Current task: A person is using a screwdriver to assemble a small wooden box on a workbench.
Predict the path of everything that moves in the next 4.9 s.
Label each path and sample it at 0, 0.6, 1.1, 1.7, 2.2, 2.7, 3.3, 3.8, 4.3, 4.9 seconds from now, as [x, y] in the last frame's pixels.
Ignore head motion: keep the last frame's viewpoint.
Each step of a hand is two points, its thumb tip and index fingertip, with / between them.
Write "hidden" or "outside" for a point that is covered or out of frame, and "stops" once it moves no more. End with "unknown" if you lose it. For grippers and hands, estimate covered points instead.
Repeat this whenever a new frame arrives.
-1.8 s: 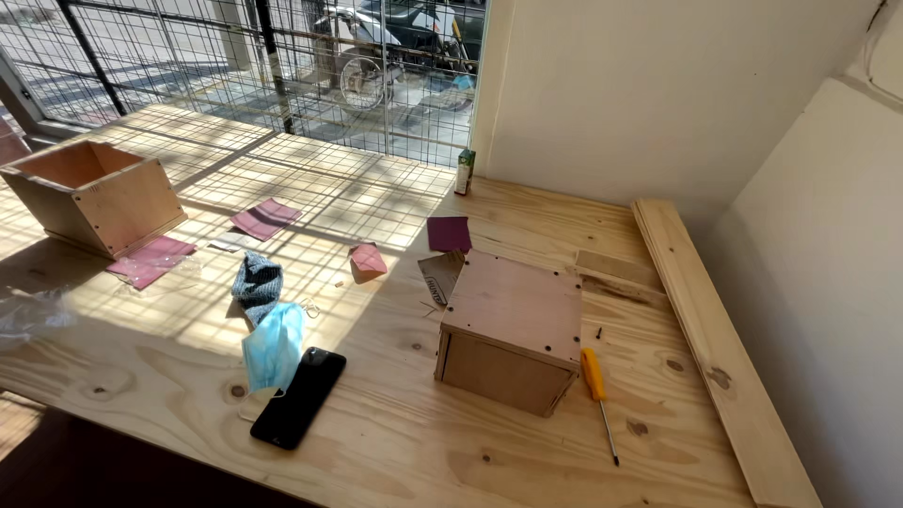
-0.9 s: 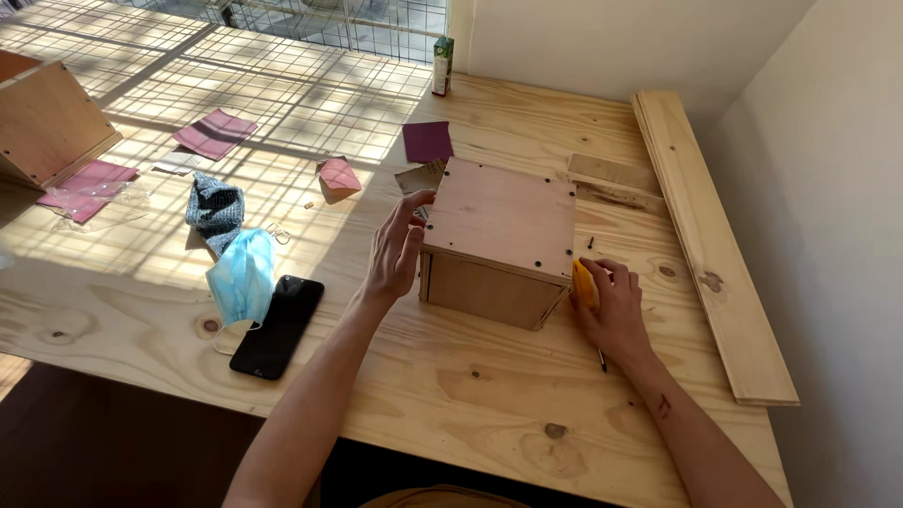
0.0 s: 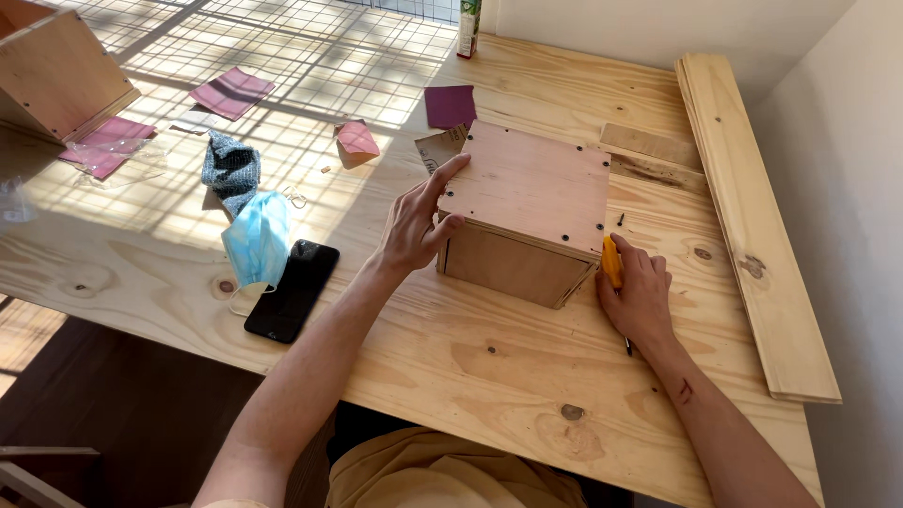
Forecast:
yellow-handled screwdriver: [615, 278] [619, 279] [615, 279] [652, 269] [641, 273] [718, 221] [702, 129] [617, 162] [714, 167] [635, 182]
small closed plywood box: [526, 209] [526, 209] [526, 209] [526, 209] [526, 209] [526, 209] [526, 209] [526, 209] [512, 232] [514, 233]
left hand: [466, 220]/[465, 155] [475, 211]/[466, 157] [487, 236]/[470, 156] [482, 234]/[468, 166] [487, 234]/[472, 165] [488, 232]/[470, 163] [465, 219]/[464, 179] [416, 188]/[450, 167] [439, 198]/[463, 157] [442, 204]/[465, 164]
right hand: [602, 277]/[613, 237] [608, 272]/[614, 240] [601, 273]/[615, 243] [652, 246]/[650, 242] [642, 249]/[639, 242] [756, 173]/[722, 175] [667, 95]/[681, 85] [594, 155]/[594, 146] [779, 76]/[751, 59] [673, 124]/[660, 123]

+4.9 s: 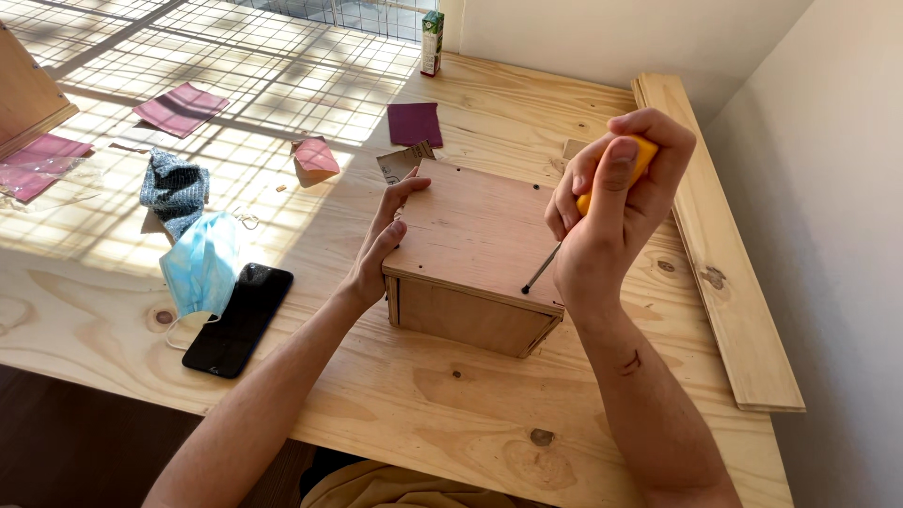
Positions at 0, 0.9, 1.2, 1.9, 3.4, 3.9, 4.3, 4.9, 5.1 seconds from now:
yellow-handled screwdriver: [593, 200] [585, 232] [582, 218] [596, 243] [590, 247] [581, 249] [588, 238] [552, 199] [561, 204]
small black screw: [525, 289] [524, 299] [526, 296] [523, 300] [525, 310] [522, 308] [523, 306] [506, 288] [506, 289]
left hand: [401, 225]/[425, 184] [402, 226]/[427, 187] [401, 224]/[426, 185] [398, 217]/[426, 191] [393, 221]/[428, 194] [384, 220]/[431, 190] [500, 317]/[485, 261] [486, 294]/[469, 235] [490, 298]/[469, 241]
right hand: [625, 141]/[613, 140] [676, 139]/[628, 171] [648, 138]/[603, 169] [666, 177]/[645, 192] [670, 170]/[614, 198] [660, 183]/[607, 210] [661, 166]/[621, 181] [590, 143]/[596, 102] [555, 179]/[606, 145]

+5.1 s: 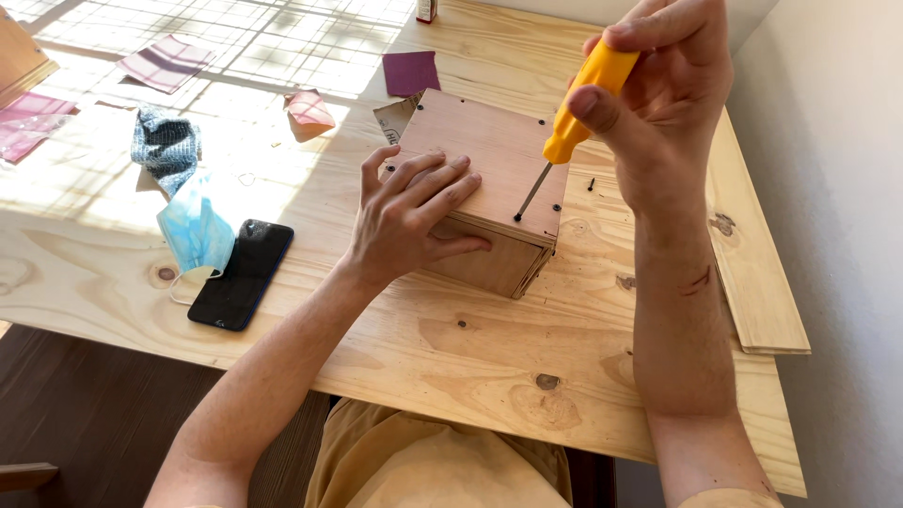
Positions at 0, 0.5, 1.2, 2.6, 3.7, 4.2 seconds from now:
yellow-handled screwdriver: [576, 120] [572, 122] [577, 122] [578, 111] [578, 102] [577, 100]
left hand: [497, 240]/[475, 180] [532, 236]/[511, 182] [532, 231]/[526, 189] [526, 235]/[517, 176] [526, 234]/[519, 179] [526, 229]/[524, 191]
right hand: [570, 91]/[626, 48] [601, 59]/[623, 35] [586, 64]/[645, 42] [585, 69]/[637, 27] [622, 51]/[640, 12] [602, 60]/[641, 12]

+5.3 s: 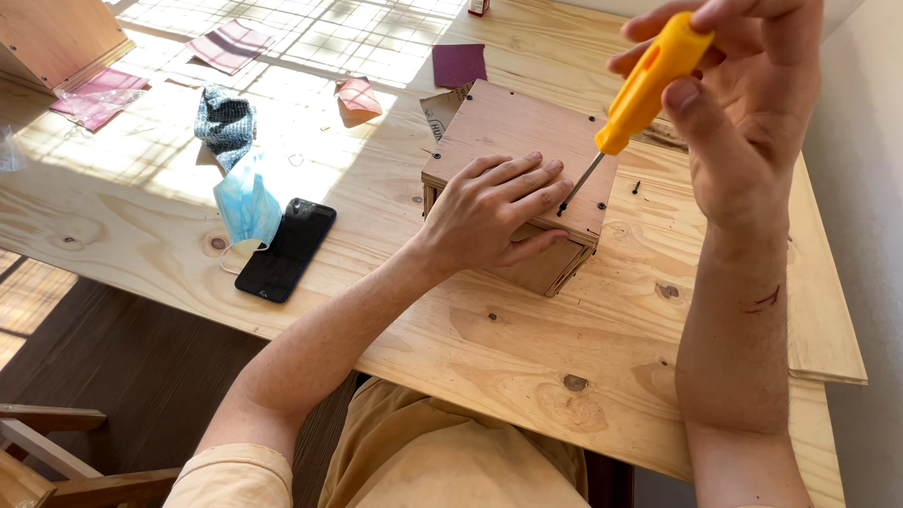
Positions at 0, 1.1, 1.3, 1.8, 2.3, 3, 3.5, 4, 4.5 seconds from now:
yellow-handled screwdriver: [631, 111] [632, 101] [632, 107] [684, 80] [620, 182] [681, 160] [687, 172] [729, 104] [746, 88]
small black screw: [562, 209] [561, 207] [562, 208] [560, 206] [556, 209] [610, 165] [646, 192] stops
left hand: [567, 227]/[570, 185] [561, 220]/[569, 192] [565, 223]/[571, 185] [562, 225]/[561, 178] [560, 237]/[544, 153] stops
right hand: [673, 71]/[704, 24] [630, 92]/[705, 21] [625, 125]/[710, 26] [665, 66]/outside [580, 208]/[609, 193] [622, 172]/[621, 163] [647, 196]/[651, 187] [710, 61]/[694, 71] outside

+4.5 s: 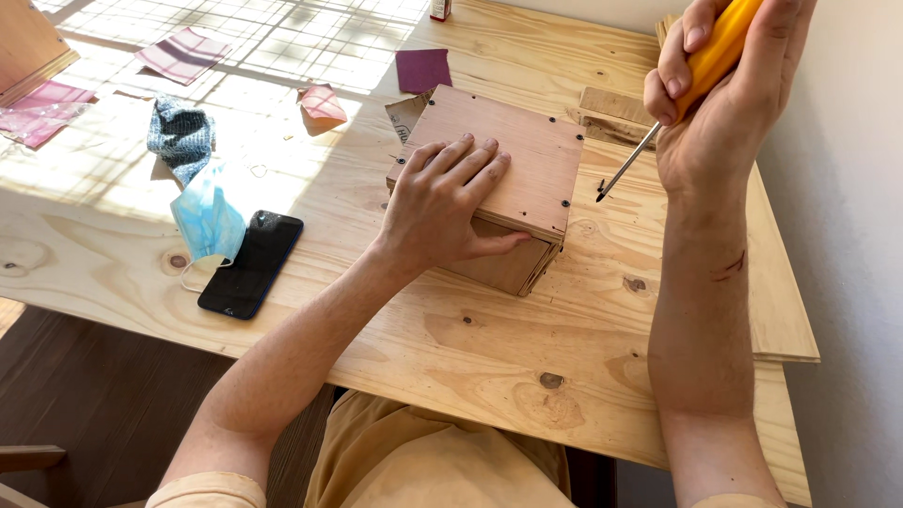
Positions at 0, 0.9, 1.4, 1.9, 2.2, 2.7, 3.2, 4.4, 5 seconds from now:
yellow-handled screwdriver: [686, 93] [622, 102] [618, 123] [611, 134] [620, 146] [627, 147] [617, 143] hidden [784, 180]
small closed plywood box: [484, 183] [481, 182] [483, 185] [483, 190] [499, 190] [499, 190] [498, 187] [474, 224] [498, 199]
left hand: [531, 235]/[505, 160] [556, 259]/[527, 186] [551, 271]/[527, 203] [550, 271]/[529, 203] [539, 281]/[538, 208] [545, 273]/[531, 209] [540, 271]/[529, 207] [449, 316]/[376, 224] [452, 232]/[411, 170]
right hand: outside [680, 17]/[635, 24] [660, 36]/[618, 49] [649, 38]/[609, 65] [663, 54]/[626, 79] [675, 63]/[636, 77] [655, 69]/[616, 73] [890, 141]/[815, 152] [823, 136]/[740, 151]

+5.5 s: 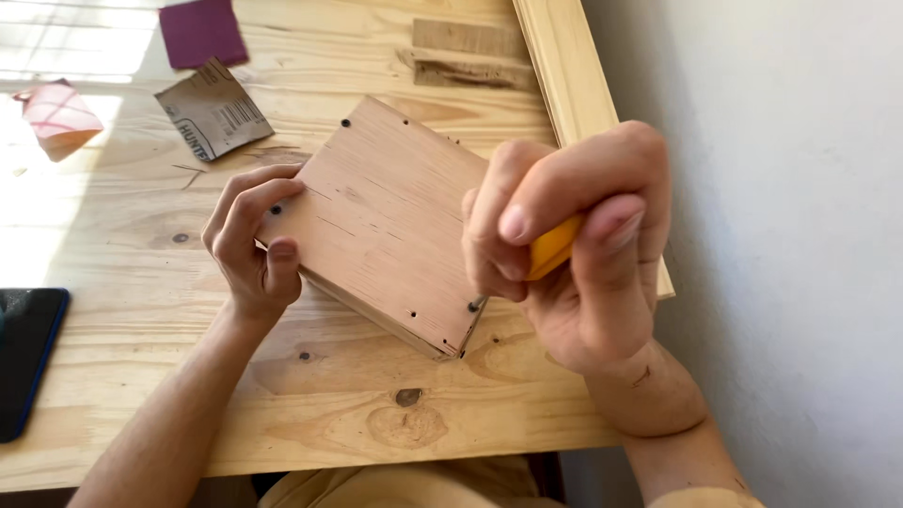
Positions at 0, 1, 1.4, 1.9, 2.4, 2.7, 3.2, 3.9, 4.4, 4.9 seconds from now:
yellow-handled screwdriver: [543, 254] [529, 221] [465, 239] [487, 221] [476, 267] [474, 255] [523, 255] [515, 201] [488, 220] [482, 224]
small closed plywood box: [388, 229] [401, 209] [398, 216] [397, 206] stops
left hand: [281, 239]/[298, 186] [488, 334]/[442, 255] [471, 336]/[435, 250] [470, 333]/[431, 240] [468, 330]/[432, 235] [468, 330]/[433, 234] [465, 328]/[430, 235] [467, 326]/[430, 234] [467, 324]/[430, 232] [460, 318]/[428, 227]
right hand: [615, 202]/[524, 222] [636, 124]/[552, 142] [507, 148]/[455, 207] [571, 92]/[511, 154] [536, 169]/[495, 201] [529, 160]/[487, 181] [628, 145]/[564, 233] [599, 59]/[561, 67] [564, 90]/[508, 123] [557, 100]/[512, 149]

